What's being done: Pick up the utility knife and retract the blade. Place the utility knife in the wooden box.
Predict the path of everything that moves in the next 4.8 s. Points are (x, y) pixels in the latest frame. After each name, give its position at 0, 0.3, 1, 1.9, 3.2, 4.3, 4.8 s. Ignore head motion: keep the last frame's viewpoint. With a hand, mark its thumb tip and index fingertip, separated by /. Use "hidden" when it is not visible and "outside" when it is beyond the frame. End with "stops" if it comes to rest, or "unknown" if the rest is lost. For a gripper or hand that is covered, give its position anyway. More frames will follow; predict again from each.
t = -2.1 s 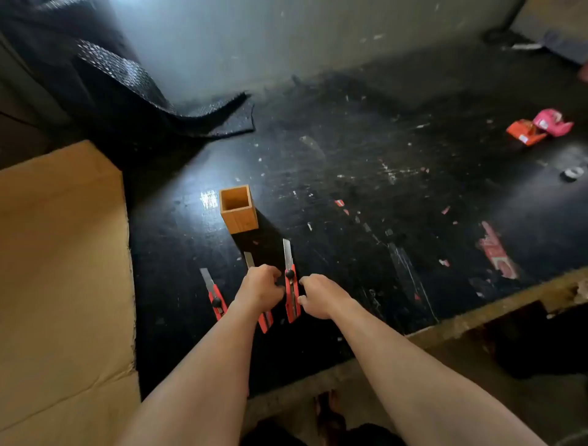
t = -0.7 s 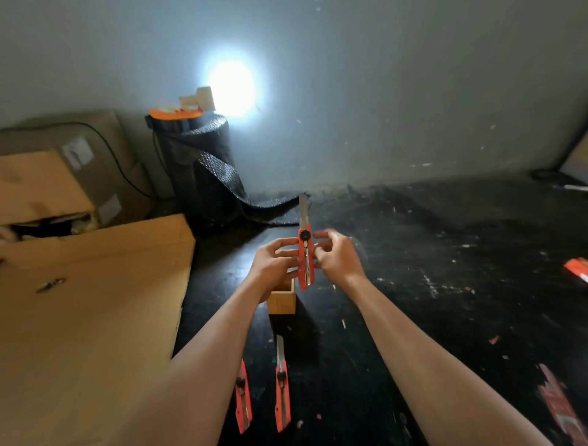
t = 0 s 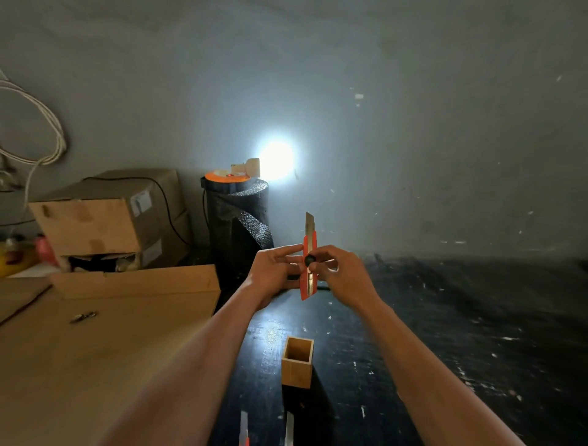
red utility knife: (309, 265) (313, 268) (314, 256) (311, 259) (304, 323) (294, 343) (294, 343)
left hand: (303, 273)/(306, 252) (305, 273)/(309, 254) (308, 270)/(310, 243) (305, 270)/(308, 244) (296, 364)/(282, 326) (296, 367)/(283, 331) (283, 429)/(282, 405)
right hand: (312, 262)/(310, 256) (316, 273)/(313, 265) (309, 279)/(319, 267) (308, 281)/(314, 265) (307, 319)/(308, 315) (314, 335)/(312, 331) (303, 413)/(303, 402)

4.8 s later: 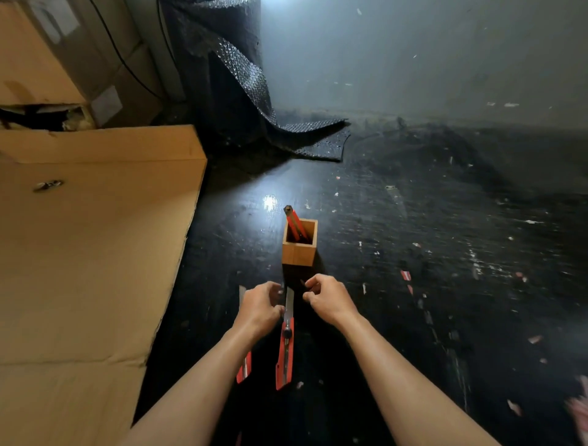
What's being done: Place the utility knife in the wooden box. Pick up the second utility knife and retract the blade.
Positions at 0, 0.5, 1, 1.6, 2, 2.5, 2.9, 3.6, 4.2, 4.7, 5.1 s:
red utility knife: (286, 348) (288, 353) (301, 314) (312, 162) (326, 106) (339, 108) (336, 94) (335, 72) (339, 77) (339, 99) (340, 106)
left hand: (284, 307)/(282, 285) (288, 340)/(290, 323) (292, 289)/(301, 273) (296, 173)/(308, 129) (313, 129)/(327, 76) (321, 130)/(335, 77) (324, 107)/(333, 55) (319, 101)/(329, 45) (325, 104)/(335, 47) (326, 119)/(334, 63) (326, 128)/(335, 74)
right hand: (304, 294)/(305, 283) (299, 341)/(292, 325) (310, 284)/(310, 269) (322, 140)/(322, 130) (330, 80)/(328, 65) (341, 86)/(334, 68) (339, 106)/(326, 90) (331, 136)/(323, 110) (324, 137)/(331, 115) (325, 151)/(329, 123) (327, 155)/(335, 135)

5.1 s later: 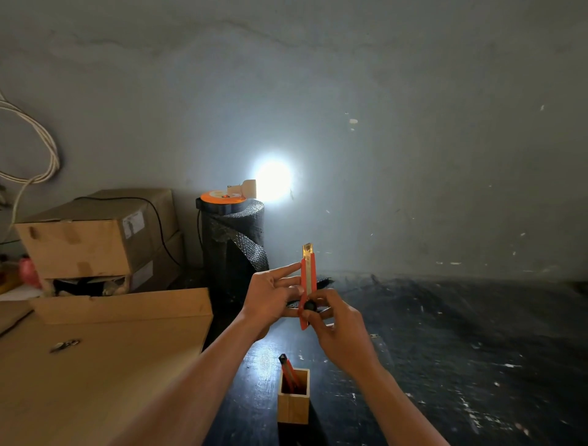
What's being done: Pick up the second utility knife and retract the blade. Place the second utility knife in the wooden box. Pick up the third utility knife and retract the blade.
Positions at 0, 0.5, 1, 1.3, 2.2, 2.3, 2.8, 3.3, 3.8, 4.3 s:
red utility knife: (308, 285) (303, 296) (303, 331) (302, 351) (300, 375) stops
red utility knife: (245, 445) (245, 445) (245, 445) (245, 445) (245, 445) (245, 445) (245, 445) outside (273, 417) (305, 322)
left hand: (303, 294)/(307, 266) (297, 305)/(300, 279) (282, 350)/(284, 334) (293, 381)/(276, 361) (278, 402)/(269, 383) (270, 414)/(265, 395) outside outside (275, 427)/(281, 408) (298, 333)/(302, 309)
right hand: (305, 311)/(308, 299) (302, 320)/(304, 309) (304, 324)/(308, 320) (302, 348)/(305, 343) (303, 384)/(302, 382) (296, 396)/(296, 393) outside outside (285, 429)/(288, 415) (305, 322)/(310, 314)

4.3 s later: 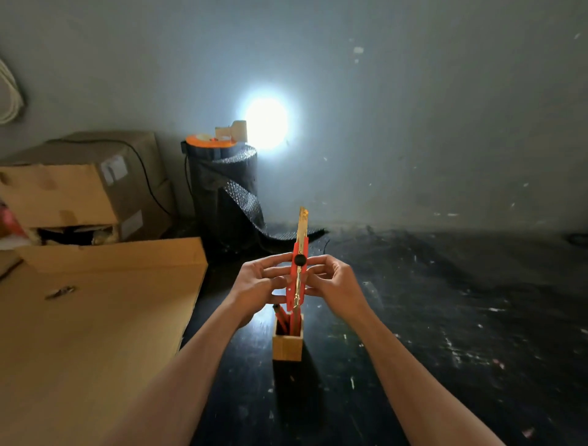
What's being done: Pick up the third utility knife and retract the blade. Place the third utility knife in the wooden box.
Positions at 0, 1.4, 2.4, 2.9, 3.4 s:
red utility knife: (299, 270) (309, 218) (311, 233) (302, 259) (294, 274)
left hand: (292, 281)/(296, 258) (303, 235)/(306, 209) (303, 248)/(304, 226) (297, 281)/(300, 259) (281, 327)/(270, 311)
right hand: (299, 271)/(304, 263) (302, 250)/(305, 235) (310, 265)/(308, 252) (303, 265)/(308, 248) (299, 288)/(301, 284)

